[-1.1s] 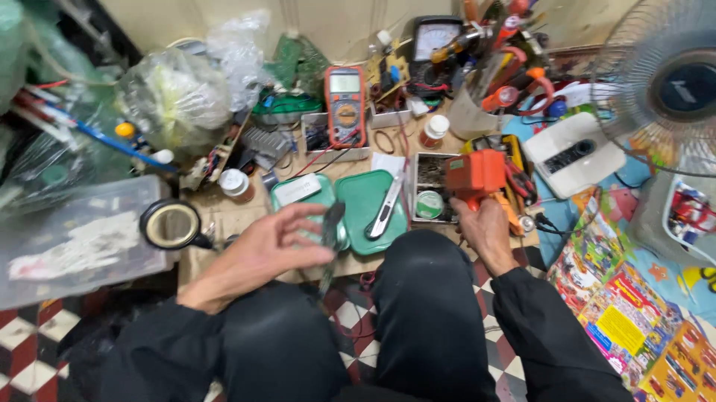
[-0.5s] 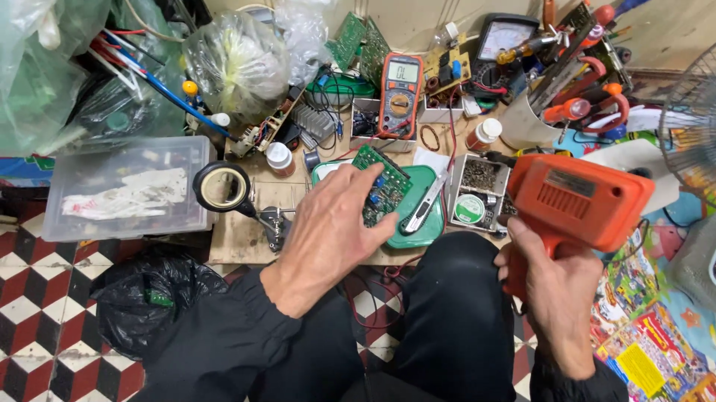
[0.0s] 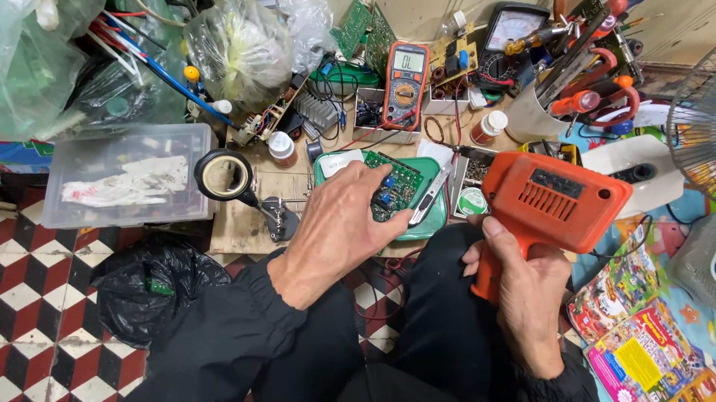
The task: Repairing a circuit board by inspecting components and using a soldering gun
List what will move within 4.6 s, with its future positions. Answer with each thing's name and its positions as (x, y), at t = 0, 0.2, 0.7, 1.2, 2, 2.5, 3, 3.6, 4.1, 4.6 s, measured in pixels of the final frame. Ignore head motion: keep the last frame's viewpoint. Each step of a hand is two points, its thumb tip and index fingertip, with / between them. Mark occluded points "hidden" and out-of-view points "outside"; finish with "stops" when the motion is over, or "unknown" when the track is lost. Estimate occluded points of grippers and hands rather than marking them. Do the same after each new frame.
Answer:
green circuit board: (387, 190) (390, 193) (404, 197) (402, 227) (397, 243) (393, 248) stops
orange soldering gun: (546, 209) (546, 209) (551, 213) (559, 232) (539, 298) (497, 312) (470, 308) (464, 318) stops
left hand: (408, 217)/(385, 164) (410, 219)/(389, 165) (420, 231)/(405, 186) (384, 220)/(382, 203) (368, 240)/(375, 213) (366, 242)/(373, 209) (359, 232)/(367, 230) (364, 233)/(372, 230) (372, 231)/(376, 229) (369, 232)/(378, 226)
right hand: (490, 219)/(480, 219) (491, 221)/(476, 221) (497, 223)/(481, 227) (497, 240)/(482, 239) (476, 307)/(472, 297) (439, 327)/(446, 299) (418, 325)/(424, 319) (411, 330)/(451, 294) (414, 331)/(425, 323) (412, 334)/(425, 325)

